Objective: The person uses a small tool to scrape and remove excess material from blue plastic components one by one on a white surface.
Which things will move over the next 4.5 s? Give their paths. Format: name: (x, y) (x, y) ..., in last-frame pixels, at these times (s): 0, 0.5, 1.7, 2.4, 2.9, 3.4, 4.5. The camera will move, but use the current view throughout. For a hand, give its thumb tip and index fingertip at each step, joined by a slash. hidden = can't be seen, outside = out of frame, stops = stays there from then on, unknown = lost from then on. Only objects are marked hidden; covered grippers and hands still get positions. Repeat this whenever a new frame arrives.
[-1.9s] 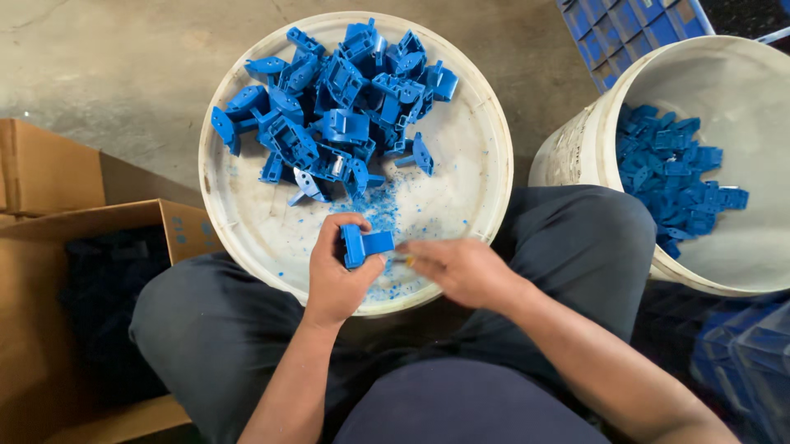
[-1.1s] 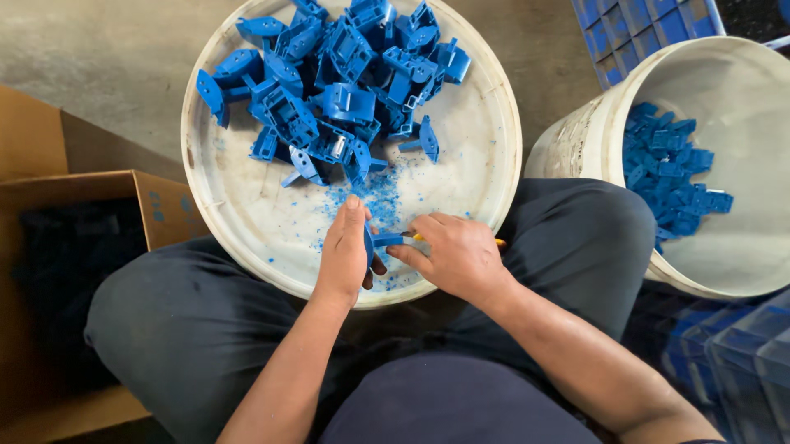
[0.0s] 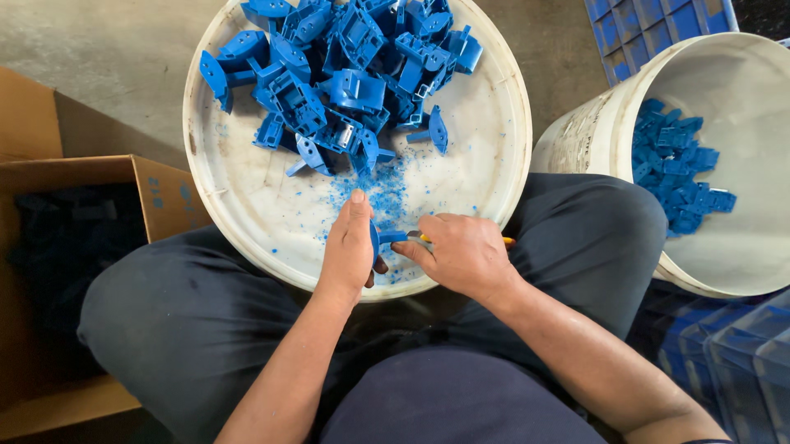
yellow-handled scraping knife: (454, 238) (435, 232) (433, 236) (435, 228) (434, 225) (442, 227) (439, 245)
left hand: (352, 191)/(379, 209) (353, 197)/(384, 213) (359, 199)/(396, 221) (352, 201)/(392, 220) (350, 203)/(391, 223) (348, 204)/(389, 224) (343, 211)/(378, 220)
right hand: (397, 248)/(432, 245) (404, 248)/(429, 242) (404, 254)/(424, 240) (413, 245)/(402, 226) (410, 236)/(400, 228) (414, 237)/(413, 228) (414, 237)/(404, 232)

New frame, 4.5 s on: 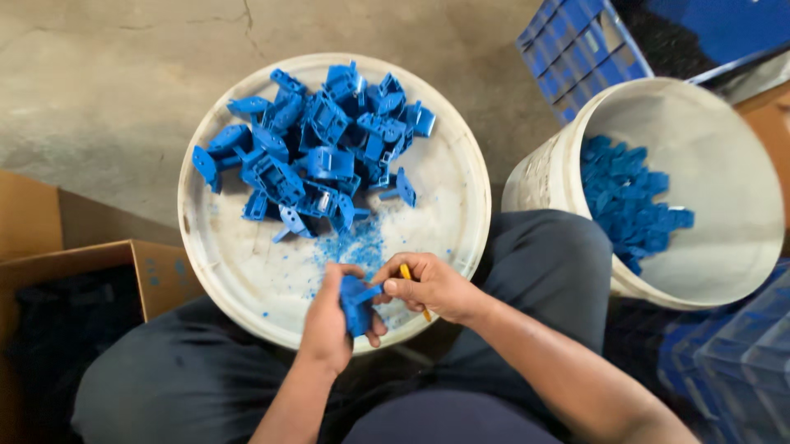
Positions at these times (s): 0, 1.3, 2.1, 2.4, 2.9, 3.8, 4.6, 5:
blue plastic component: (357, 303) (381, 236) (374, 276) (375, 282) (351, 268) (343, 296) (352, 302) (353, 301)
yellow-handled scraping knife: (413, 289) (439, 251) (412, 271) (407, 264) (394, 258) (366, 285) (374, 292) (376, 290)
left hand: (322, 268)/(357, 272) (394, 244)/(384, 211) (368, 264)/(371, 253) (372, 269)/(370, 263) (340, 259)/(340, 254) (334, 252)/(342, 254) (350, 255)/(350, 257) (352, 260)/(351, 262)
right hand: (390, 283)/(381, 280) (419, 236)/(414, 233) (391, 280)/(394, 263) (386, 268)/(388, 259) (380, 265)/(383, 258) (365, 293)/(355, 285) (346, 337)/(368, 294) (350, 339)/(373, 297)

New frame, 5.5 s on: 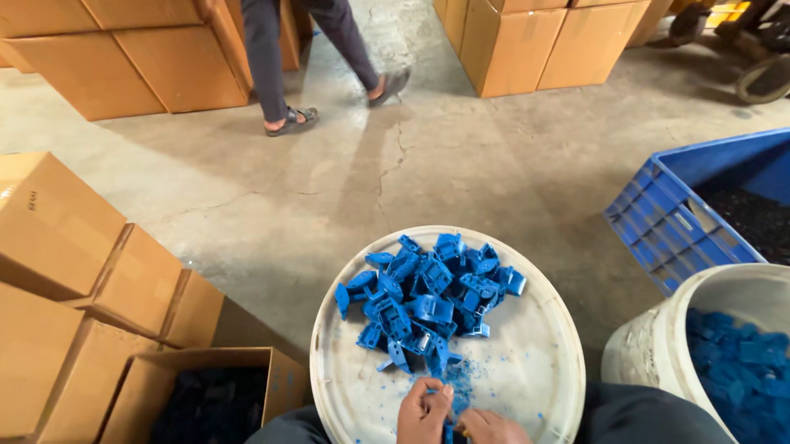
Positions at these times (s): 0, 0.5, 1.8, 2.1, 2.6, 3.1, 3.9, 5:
left hand: (450, 395)/(445, 399) (454, 391)/(452, 391) (451, 381)/(449, 384) (452, 380)/(449, 384) (452, 380)/(450, 384) (449, 378)/(448, 380) stops
right hand: (466, 432)/(465, 427) outside/(469, 435) outside/(466, 424) outside/(467, 426) outside/(467, 430) outside/(464, 432) outside/(469, 439) outside/(473, 443)

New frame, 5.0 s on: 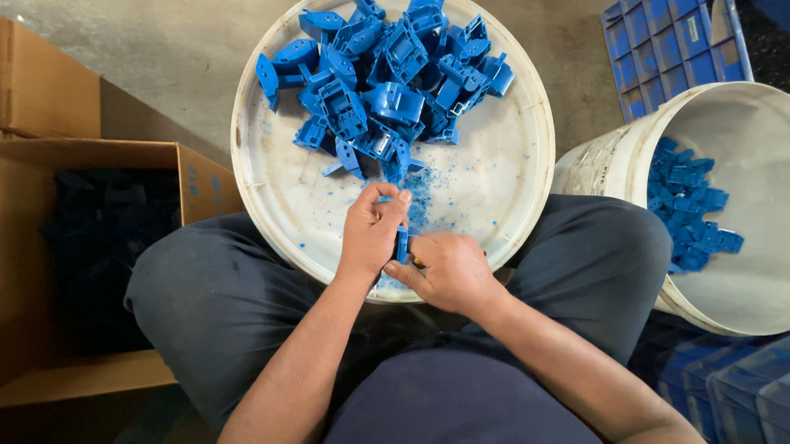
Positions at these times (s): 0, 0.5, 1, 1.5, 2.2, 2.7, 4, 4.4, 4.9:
blue plastic component: (401, 244) (402, 245) (403, 245) (402, 243) (403, 238) (404, 238) (401, 228) (407, 216) (408, 215)
yellow-handled scraping knife: (420, 260) (422, 255) (421, 256) (447, 251) (442, 227) (437, 230) (433, 244) (432, 234) (433, 237)
left hand: (406, 196)/(402, 199) (407, 196)/(402, 200) (408, 195)/(403, 200) (404, 195)/(400, 199) (390, 199)/(403, 217) (393, 202)/(403, 220) (388, 195)/(397, 215) (402, 221)/(401, 221) (405, 227)/(402, 225)
right hand: (388, 272)/(424, 265) (388, 272)/(423, 259) (388, 271)/(427, 262) (387, 271)/(426, 269) (406, 257)/(433, 227) (400, 269)/(431, 232) (406, 250)/(426, 250) (403, 247)/(427, 238) (402, 245)/(434, 240)

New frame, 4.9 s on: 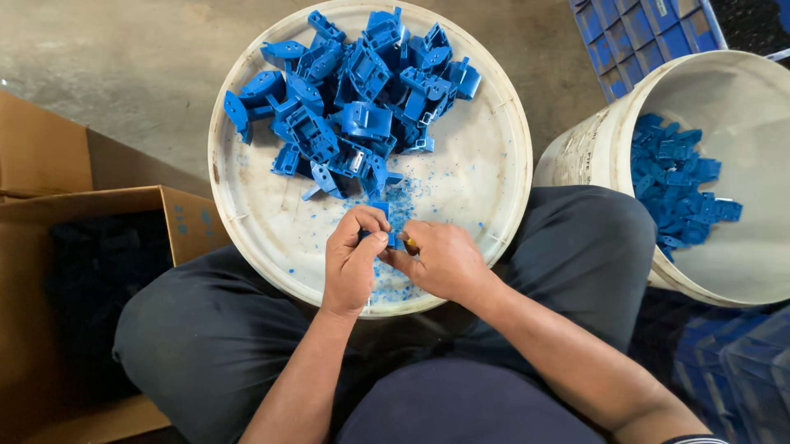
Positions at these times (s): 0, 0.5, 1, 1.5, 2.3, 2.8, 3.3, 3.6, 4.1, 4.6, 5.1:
blue plastic component: (383, 227) (381, 226) (369, 244) (373, 241) (374, 241) (376, 242) (368, 230) (377, 241) stops
yellow-handled scraping knife: (411, 244) (439, 247) (396, 244) (399, 250) (398, 250) (404, 244) (410, 216) (413, 236) (405, 239) stops
left hand: (381, 239)/(378, 238) (382, 232)/(377, 234) (350, 204)/(358, 226) (359, 204)/(359, 231) (361, 203)/(361, 230) (360, 203)/(364, 229) (378, 211)/(373, 222) (374, 205)/(374, 228) stops
right hand: (381, 257)/(413, 248) (389, 248)/(416, 255) (394, 246)/(388, 246) (385, 254)/(385, 249) (386, 255)/(388, 250) (391, 245)/(391, 241) (416, 218)/(406, 205) (389, 267)/(403, 231) (377, 279)/(403, 239) (374, 291)/(401, 243) (375, 284)/(405, 249)

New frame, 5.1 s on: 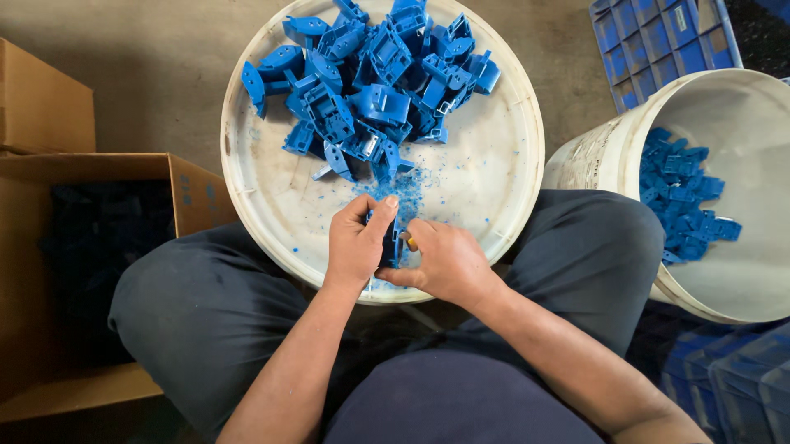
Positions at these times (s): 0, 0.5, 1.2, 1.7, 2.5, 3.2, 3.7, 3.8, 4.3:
blue plastic component: (390, 241) (390, 240) (388, 239) (389, 239) (386, 231) stops
yellow-handled scraping knife: (412, 241) (412, 246) (412, 248) (423, 248) (416, 256) (419, 241) stops
left hand: (393, 202)/(386, 226) (391, 200)/(384, 225) (391, 198)/(383, 225) (389, 197)/(382, 224) (375, 192)/(374, 221) (360, 194)/(373, 211) (359, 195)/(374, 208) (359, 195)/(374, 208) (372, 193)/(372, 212)
right hand: (384, 280)/(416, 247) (385, 276)/(415, 252) (382, 274)/(412, 251) (381, 273)/(412, 250) (382, 266)/(418, 260) (390, 248)/(416, 254) (391, 246)/(417, 254) (391, 246)/(417, 255) (388, 255)/(415, 242)

